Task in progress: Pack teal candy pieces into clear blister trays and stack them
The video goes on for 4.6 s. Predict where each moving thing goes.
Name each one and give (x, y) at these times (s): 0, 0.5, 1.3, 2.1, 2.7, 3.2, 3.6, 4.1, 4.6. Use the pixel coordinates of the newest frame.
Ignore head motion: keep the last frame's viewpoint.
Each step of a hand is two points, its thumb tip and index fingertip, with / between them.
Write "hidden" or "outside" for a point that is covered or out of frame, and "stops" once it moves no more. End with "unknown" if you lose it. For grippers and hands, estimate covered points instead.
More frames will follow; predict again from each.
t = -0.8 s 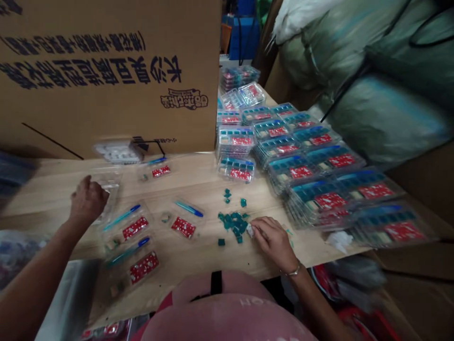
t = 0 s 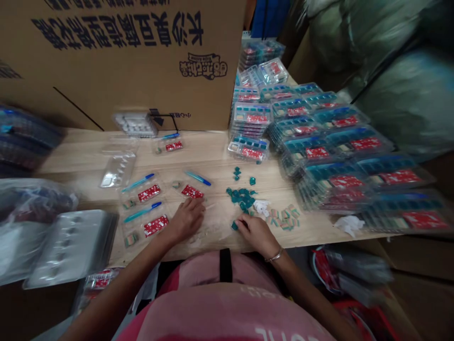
clear tray with blue tool and red packet: (192, 188) (189, 177) stops
clear five-pocket blister tray: (215, 229) (215, 229) (218, 220) (212, 223) (214, 225) (207, 229) (207, 229) (215, 224) (215, 224)
teal square candy: (235, 225) (235, 221) (229, 218) stops
teal square candy: (253, 180) (253, 180) (250, 180) (221, 218) stops
teal square candy: hidden hidden hidden hidden (243, 188) (220, 211) (211, 224) (213, 221) (213, 221)
left hand: (202, 217)/(205, 214) (201, 204)/(203, 197) (219, 211)/(220, 206) (209, 218)/(209, 212) (214, 208)/(217, 207) (218, 208)/(210, 205) (208, 226)/(209, 224) (218, 208)/(218, 203) (219, 204)/(219, 202)
right hand: (237, 221)/(238, 228) (235, 225)/(229, 224) (248, 183)/(244, 179) (221, 222)/(218, 223) (243, 193)/(236, 189) (221, 215)/(219, 214) (219, 217)/(219, 217) (241, 193)/(237, 192) (236, 184)/(230, 182)

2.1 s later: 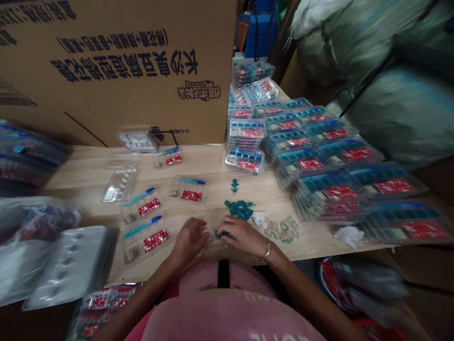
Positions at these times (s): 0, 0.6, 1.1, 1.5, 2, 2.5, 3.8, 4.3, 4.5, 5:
clear five-pocket blister tray: (211, 237) (213, 240) (205, 244) (207, 243) (214, 238) (214, 238) (214, 238) (205, 249) (203, 245) (210, 234)
teal square candy: hidden (240, 202) (216, 227) (210, 239) (211, 235) stops
teal square candy: hidden hidden hidden hidden (233, 202) (231, 196) (218, 209) (204, 238) hidden hidden
left hand: (208, 232)/(208, 226) (213, 222)/(216, 220) (216, 223)/(209, 219) (208, 240)/(209, 238) (217, 222)/(217, 216) (218, 218)/(218, 216) (220, 212)/(215, 208) (198, 237)/(199, 234) (194, 238)/(197, 238) (205, 236)/(208, 237)
right hand: (220, 236)/(217, 238) (241, 205)/(235, 202) (219, 229)/(217, 228) (219, 231)/(219, 231) (239, 206)/(235, 206) (234, 197)/(229, 194) (221, 213)/(217, 207) (203, 240)/(202, 240) (198, 242)/(197, 243) (247, 209)/(240, 209)

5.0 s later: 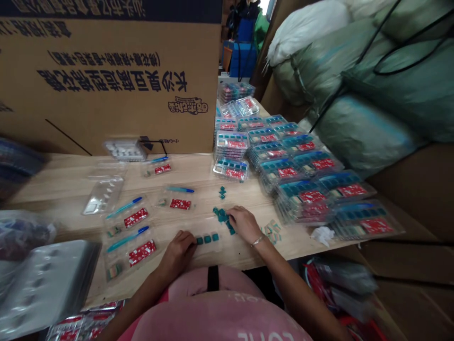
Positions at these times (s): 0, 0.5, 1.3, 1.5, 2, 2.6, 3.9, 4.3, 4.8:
teal square candy: (227, 217) (209, 228) (183, 245) (183, 246) (185, 249) (182, 248) (183, 247) (183, 247) (178, 250)
left hand: (195, 245)/(198, 246) (212, 232)/(210, 225) (170, 240)/(169, 237) (171, 232)/(175, 228) (180, 256)/(186, 250) (178, 255)/(182, 250) (154, 219)/(155, 207) (182, 265)/(185, 260) (175, 266)/(179, 268)
right hand: (235, 216)/(229, 216) (212, 229)/(209, 229) (185, 250)/(185, 249) (184, 250)/(183, 249) (220, 255)/(221, 259) (222, 251)/(223, 256) (171, 207)/(170, 208) (192, 222)/(194, 226) (219, 247)/(205, 241)

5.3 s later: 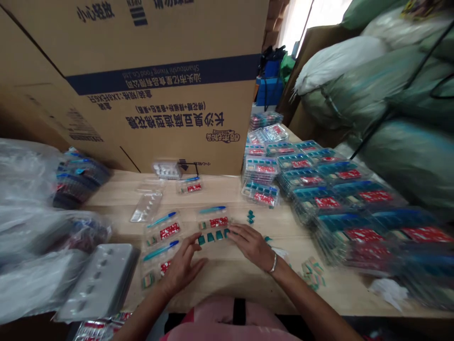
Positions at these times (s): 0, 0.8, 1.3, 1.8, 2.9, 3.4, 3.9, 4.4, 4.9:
clear tray with blue tool and red packet: (214, 219) (214, 219) (214, 219) (214, 219) (214, 219) (214, 219) (214, 219) (208, 219) (256, 193)
clear five-pocket blister tray: (212, 238) (210, 214) (225, 261) (224, 260) (224, 261) (220, 263) (210, 219) (205, 216) (256, 188)
teal square candy: (227, 232) (223, 210) (240, 256) (239, 256) (240, 258) (230, 233) (223, 215) hidden hidden
teal square candy: (219, 235) (217, 213) (233, 257) (232, 257) (232, 259) (229, 256) (217, 216) hidden hidden
teal square candy: (211, 237) (212, 214) (225, 258) (223, 257) (225, 258) (221, 260) (211, 218) hidden hidden
teal square candy: (201, 240) (206, 214) (217, 258) (215, 258) (216, 259) (212, 263) (205, 219) hidden hidden
teal square candy: (203, 242) (201, 210) (201, 212) (199, 218) (199, 219) (199, 219) (199, 219) hidden hidden
left hand: (201, 258)/(201, 254) (199, 210)/(198, 207) (205, 268)/(207, 275) (194, 255)/(199, 256) (210, 270)/(212, 266) (203, 284)/(208, 278) (194, 218)/(196, 212) (196, 216)/(196, 210) (194, 209)/(194, 201)
right hand: (235, 240)/(225, 236) (220, 210)/(216, 205) (213, 212)/(209, 212) (201, 222)/(200, 222) (230, 243)/(224, 245) (240, 260)/(227, 255) (224, 214)/(222, 207) (215, 236)/(205, 208) (257, 202)/(257, 183)

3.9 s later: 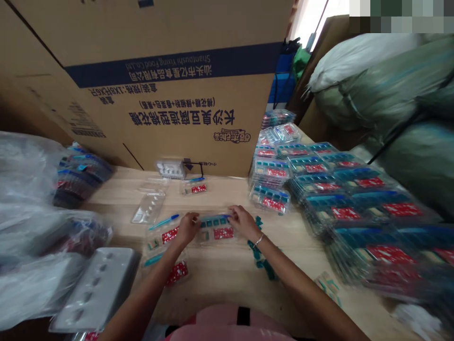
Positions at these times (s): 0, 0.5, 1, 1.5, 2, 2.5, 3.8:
clear tray with blue tool and red packet: (217, 232) (213, 226) (266, 198) (267, 196) (275, 198) stops
clear tray with blue tool and red packet: (195, 186) (195, 186) (195, 186) (211, 204) (216, 213) stops
clear tray with blue tool and red packet: (167, 272) (167, 272) (167, 272) (167, 272) (170, 270) (183, 256) (183, 256)
clear five-pocket blister tray: (215, 224) (210, 221) (265, 192) (267, 189) (275, 191) stops
left hand: (198, 221)/(200, 215) (200, 219)/(200, 213) (198, 211)/(198, 204) (215, 229)/(215, 212) (188, 278)/(179, 254) (237, 256)/(242, 245) (151, 205)/(144, 201)
right hand: (230, 218)/(227, 210) (220, 243)/(210, 212) (266, 207)/(266, 186) (269, 205)/(268, 189) (276, 272)/(274, 253) (286, 255)/(279, 253) (250, 278)/(242, 273)

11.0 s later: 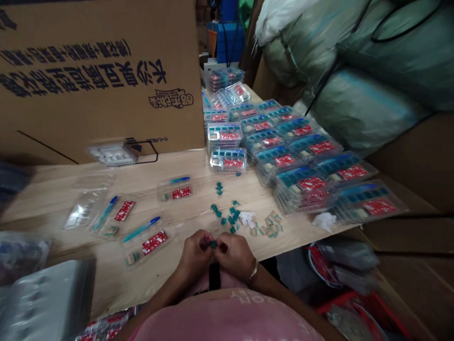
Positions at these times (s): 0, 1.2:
left hand: (212, 249)/(214, 245) (214, 231)/(218, 232)
right hand: (218, 247)/(218, 252) (238, 216)/(233, 218)

